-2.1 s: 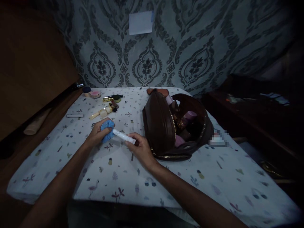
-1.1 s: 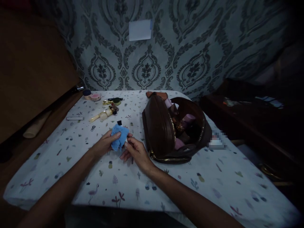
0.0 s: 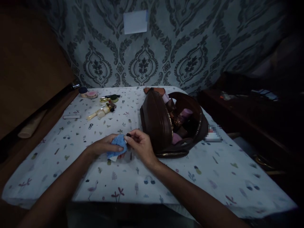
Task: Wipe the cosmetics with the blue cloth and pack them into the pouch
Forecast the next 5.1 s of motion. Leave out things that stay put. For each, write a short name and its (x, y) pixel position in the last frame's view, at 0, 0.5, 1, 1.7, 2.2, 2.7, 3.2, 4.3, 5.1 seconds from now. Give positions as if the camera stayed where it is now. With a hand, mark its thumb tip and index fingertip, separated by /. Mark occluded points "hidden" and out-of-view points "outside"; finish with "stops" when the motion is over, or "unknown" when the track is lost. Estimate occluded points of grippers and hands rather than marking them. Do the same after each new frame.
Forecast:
blue cloth: (117, 146) (107, 137) (109, 134) (162, 156) (188, 168) (183, 163) (183, 168) (185, 172) (184, 176)
white tube with black cap: (120, 147) (125, 136) (121, 146) (210, 145) (206, 125) (193, 123) (193, 123) (217, 91) (197, 127)
left hand: (124, 151)/(125, 149) (113, 140)/(116, 135) (119, 135)/(117, 131) (164, 153)/(171, 144) (179, 162)/(188, 163) (183, 158)/(185, 162) (180, 163)/(183, 166) (177, 165)/(182, 167) (172, 168)/(180, 170)
right hand: (122, 137)/(128, 138) (131, 132)/(135, 135) (125, 153)/(126, 146) (201, 147)/(205, 141) (208, 122)/(210, 129) (194, 124)/(189, 122) (194, 122)/(188, 118) (206, 96)/(195, 97) (194, 123)/(214, 126)

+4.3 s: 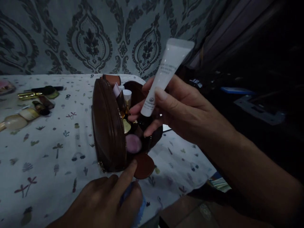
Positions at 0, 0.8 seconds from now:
white tube with black cap: (164, 77) (145, 134)
right hand: (149, 87)/(137, 88) (142, 127)/(164, 131)

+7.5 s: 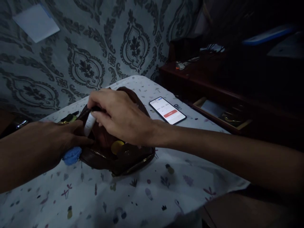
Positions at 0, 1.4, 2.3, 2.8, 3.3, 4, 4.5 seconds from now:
blue cloth: (72, 155) (77, 158) (75, 158) (75, 159) (75, 160) (65, 159) (64, 155)
left hand: (56, 134)/(94, 139) (62, 158)/(88, 134) (63, 159)/(85, 136) (65, 159)/(85, 136) (62, 162)/(84, 135) (61, 161)/(71, 135) (63, 159)/(67, 151)
right hand: (99, 111)/(91, 116) (96, 110)/(94, 114) (87, 122)/(86, 123) unknown

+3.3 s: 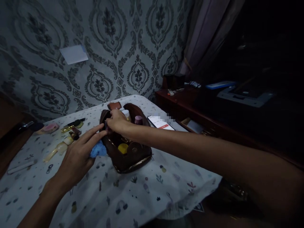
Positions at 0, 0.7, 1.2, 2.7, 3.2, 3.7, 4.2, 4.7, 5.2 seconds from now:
blue cloth: (98, 149) (90, 148) (73, 153) (33, 155) (48, 154) (47, 147) (74, 138) (72, 140) (87, 160)
yellow tube with gold cap: (51, 154) (51, 154) (51, 154) hidden (57, 148) (60, 146) hidden hidden hidden
left hand: (87, 151)/(108, 131) (85, 150)/(97, 131) (72, 156)/(75, 150) (35, 146)/(44, 145) (56, 148)/(59, 148) (54, 147)/(55, 147) (73, 141)/(70, 138) (67, 144)/(75, 135) (80, 158)/(89, 148)

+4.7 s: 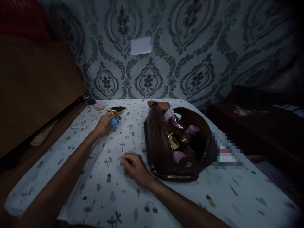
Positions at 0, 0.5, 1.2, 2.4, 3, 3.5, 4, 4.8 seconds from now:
blue cloth: (114, 122) (125, 145) (113, 139) (114, 138) (106, 138) (110, 139) (121, 144) (115, 139)
left hand: (111, 124)/(118, 119) (120, 141)/(129, 136) (118, 143)/(116, 128) (118, 137)/(116, 136) (110, 129)/(109, 130) (114, 133)/(114, 131) (124, 146)/(126, 143) (117, 138)/(118, 138)
right hand: (119, 159)/(123, 168) (128, 151)/(128, 143) (128, 154)/(126, 152) (127, 156)/(125, 154) (127, 155)/(125, 155) (126, 154)/(125, 154) (126, 150)/(123, 148) (124, 150)/(124, 151)

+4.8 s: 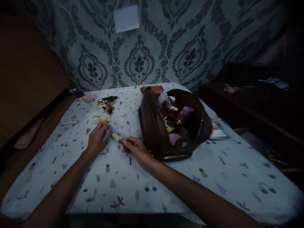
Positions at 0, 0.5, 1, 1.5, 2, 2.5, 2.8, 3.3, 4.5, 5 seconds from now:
blue cloth: (110, 130) (113, 137) (113, 135) (112, 135) (116, 135) (117, 139) (116, 137) (114, 136) (112, 137) (111, 137)
yellow tube with gold cap: (117, 137) (118, 143) (118, 140) (119, 138) (124, 137) (123, 149) (123, 156) (128, 153) (124, 152) (124, 151)
left hand: (111, 129)/(113, 129) (117, 134)/(117, 137) (115, 132)/(114, 136) (116, 132)/(114, 137) (120, 132)/(118, 137) (122, 134)/(121, 138) (120, 132)/(118, 136) (118, 131)/(121, 128) (114, 129)/(116, 135) (114, 130)/(114, 136)
right hand: (120, 139)/(120, 141) (118, 144)/(121, 143) (122, 144)/(121, 141) (121, 142)/(124, 135) (122, 136)/(123, 137) (123, 134)/(127, 142) (118, 138)/(122, 145) (119, 138)/(123, 147) (116, 147)/(117, 146) (117, 146)/(119, 138)

